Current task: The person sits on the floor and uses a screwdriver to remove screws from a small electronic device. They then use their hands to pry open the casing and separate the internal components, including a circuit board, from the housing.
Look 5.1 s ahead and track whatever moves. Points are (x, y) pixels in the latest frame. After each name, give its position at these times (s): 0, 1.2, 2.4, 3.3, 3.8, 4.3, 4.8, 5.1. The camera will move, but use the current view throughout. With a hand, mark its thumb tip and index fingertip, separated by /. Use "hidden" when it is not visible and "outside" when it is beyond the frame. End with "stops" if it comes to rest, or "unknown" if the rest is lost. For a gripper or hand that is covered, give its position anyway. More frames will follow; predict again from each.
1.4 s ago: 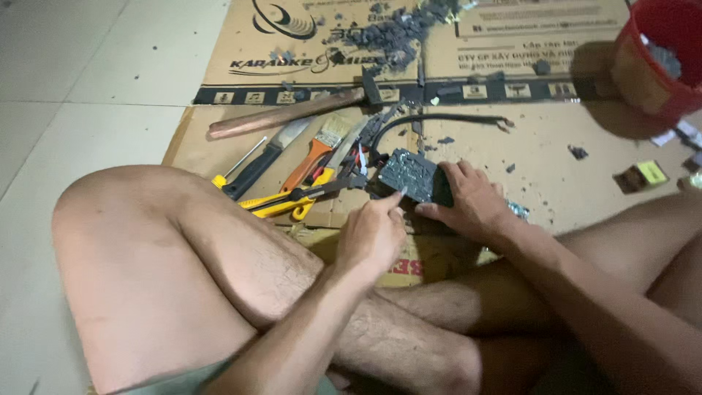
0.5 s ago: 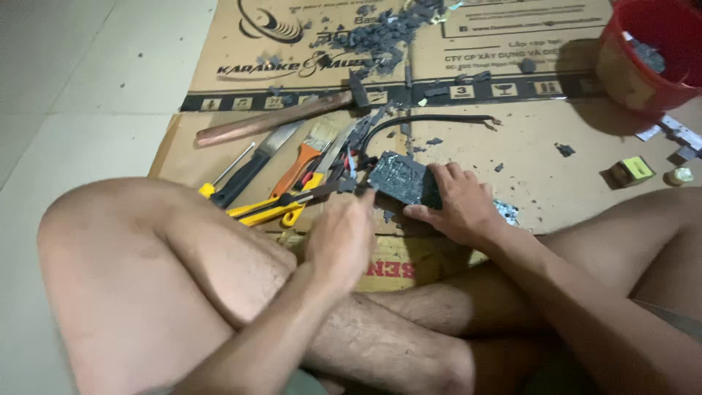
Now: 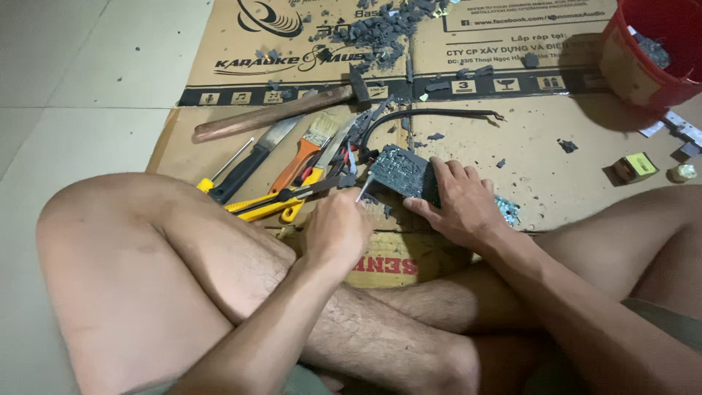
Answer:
green circuit board with gray potting and black cable: (423, 180) (438, 161) (429, 191) (427, 191) (428, 191) (429, 202) (426, 199) (424, 189)
small metal-shaft screwdriver: (362, 191) (369, 190) hidden hidden hidden (396, 141) (363, 156) (367, 170)
left hand: (360, 215)/(369, 213) (372, 208)/(375, 206) (381, 163)/(367, 172) (391, 190)/(391, 196) (380, 163)/(379, 172) (390, 146)/(394, 151) (354, 165)/(355, 165) (368, 183)/(370, 186)
right hand: (407, 200)/(433, 161) (448, 161)/(462, 169) (400, 204)/(426, 179) (403, 203)/(428, 181) (400, 201)/(425, 178) (392, 166)/(410, 147) (387, 191)/(413, 163) (392, 194)/(424, 172)

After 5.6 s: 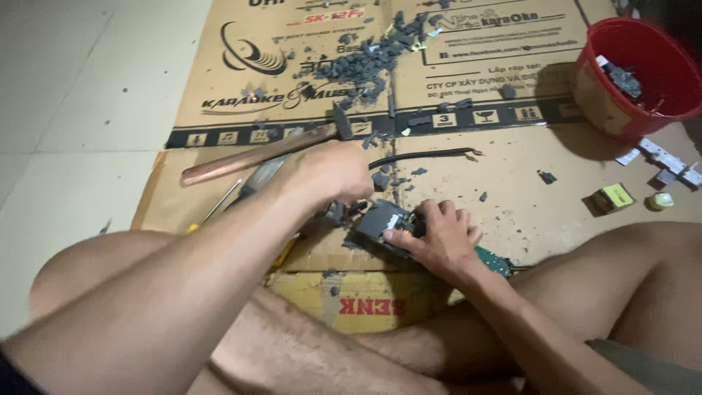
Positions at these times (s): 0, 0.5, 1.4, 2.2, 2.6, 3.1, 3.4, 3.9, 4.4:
green circuit board with gray potting and black cable: (419, 233) (419, 236) (420, 234) (413, 227) (408, 223) (409, 218) stops
small metal-shaft screwdriver: (371, 204) (385, 193) hidden (358, 200) hidden hidden hidden hidden hidden
left hand: (370, 187)/(357, 188) (384, 193)/(375, 197) (368, 188)/(377, 198) (347, 210)/(358, 203) (352, 227)/(358, 236) (344, 233)/(353, 238) (347, 225)/(357, 228) (352, 223)/(361, 230) (364, 229)/(365, 225)

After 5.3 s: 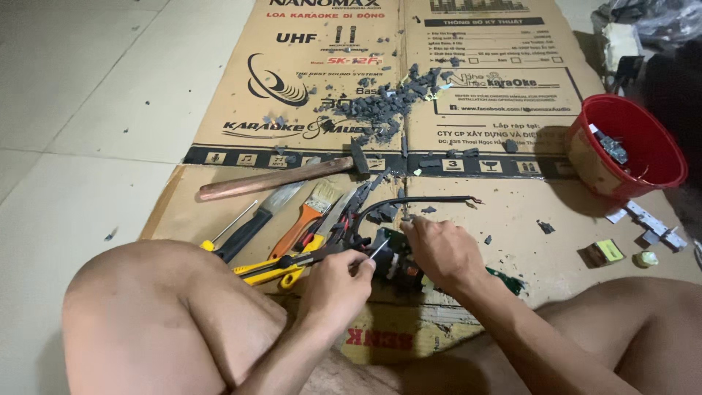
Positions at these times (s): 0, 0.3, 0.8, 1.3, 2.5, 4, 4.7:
left hand: (371, 261)/(372, 266) (373, 266)/(367, 262) (375, 268)/(363, 268) (376, 270)/(367, 283) (366, 264)/(359, 266) (358, 258)/(361, 265) (338, 249)/(348, 250)
right hand: (404, 224)/(418, 245) (413, 226)/(422, 229) (404, 224)/(421, 202) (380, 247)/(401, 230) (389, 242)/(405, 233) (385, 250)/(409, 234) (392, 267)/(392, 240)

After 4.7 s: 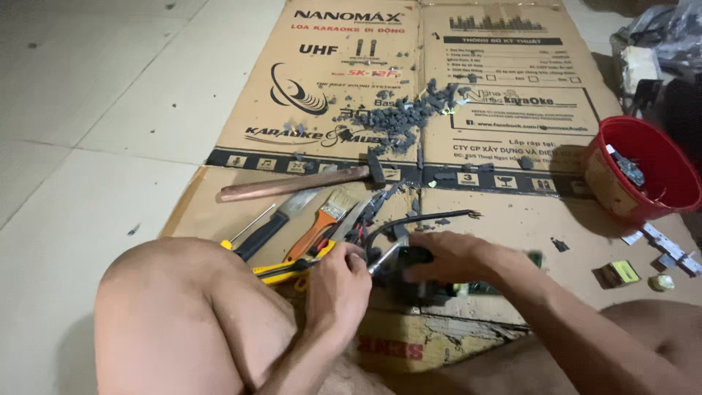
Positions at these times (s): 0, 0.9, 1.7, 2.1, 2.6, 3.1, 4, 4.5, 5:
green circuit board with gray potting and black cable: (444, 276) (462, 248) (461, 260) (462, 260) (462, 261) (464, 256) (466, 259) (462, 257) (464, 252)
small metal-shaft screwdriver: (381, 261) (393, 270) (400, 282) (421, 294) (424, 299) (429, 300) (437, 301) (433, 296) (438, 294)
left hand: (356, 256)/(365, 258) (391, 275)/(374, 260) (399, 304)/(397, 300) (410, 316)/(414, 321) (413, 314)/(416, 319) (426, 302)/(431, 314) (441, 325)/(434, 308) (437, 315)/(441, 305) (432, 323)/(438, 312)
right hand: (407, 277)/(407, 251) (435, 308)/(422, 269) (459, 280)/(481, 257) (442, 288)/(473, 273) (442, 286)/(466, 272) (443, 287)/(461, 264) (449, 290)/(466, 277) (448, 284)/(463, 274) (449, 281)/(465, 269)

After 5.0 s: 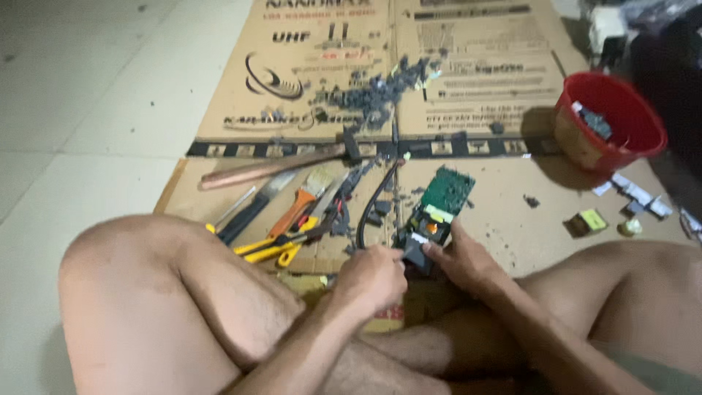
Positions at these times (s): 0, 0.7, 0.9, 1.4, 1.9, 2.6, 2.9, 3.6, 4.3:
green circuit board with gray potting and black cable: (435, 216) (433, 216) (434, 215) (432, 215) (431, 214) (430, 213) (431, 215) (434, 214) (430, 236)
small metal-shaft screwdriver: (406, 251) (407, 259) (416, 265) (394, 263) (393, 256) (394, 256) (387, 242) (376, 219) (379, 227)
left hand: (400, 276)/(408, 269) (384, 281)/(386, 275) (403, 281)/(407, 276) (391, 271)/(389, 274) (392, 261)/(387, 267) (393, 262)/(388, 268) (388, 251)/(386, 251) (376, 231)/(375, 227) (379, 236)/(376, 238)
right hand: (423, 244)/(439, 233) (414, 266)/(416, 246) (430, 304)/(419, 248) (413, 265)/(408, 239) (412, 268)/(418, 248) (411, 265)/(421, 248) (434, 275)/(410, 217) (423, 245)/(409, 218) (422, 255)/(425, 220)

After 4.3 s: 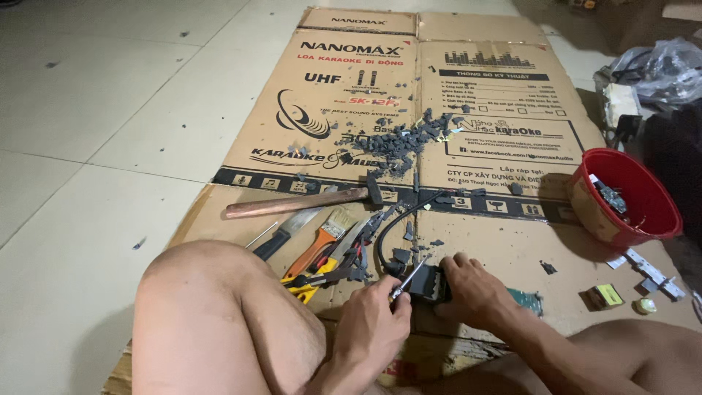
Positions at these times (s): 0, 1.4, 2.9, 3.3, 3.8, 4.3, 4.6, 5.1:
green circuit board with gray potting and black cable: (450, 291) (440, 264) (442, 252) (446, 248) (453, 245) (449, 247) (436, 258) (441, 271)
small metal-shaft screwdriver: (405, 282) (400, 269) (433, 234) hidden hidden hidden hidden (399, 255)
left hand: (406, 293)/(400, 293) (396, 290)/(394, 271) (455, 243)/(432, 258) (451, 244)/(445, 256) (444, 245)/(439, 257) (435, 247)/(424, 246) (433, 215)/(435, 222) (391, 261)/(385, 277)
right hand: (440, 310)/(445, 273) (428, 260)/(455, 263) (432, 279)/(453, 254) (429, 286)/(456, 259) (424, 289)/(449, 259) (412, 286)/(452, 251) (402, 289)/(456, 249) (454, 307)/(444, 253)

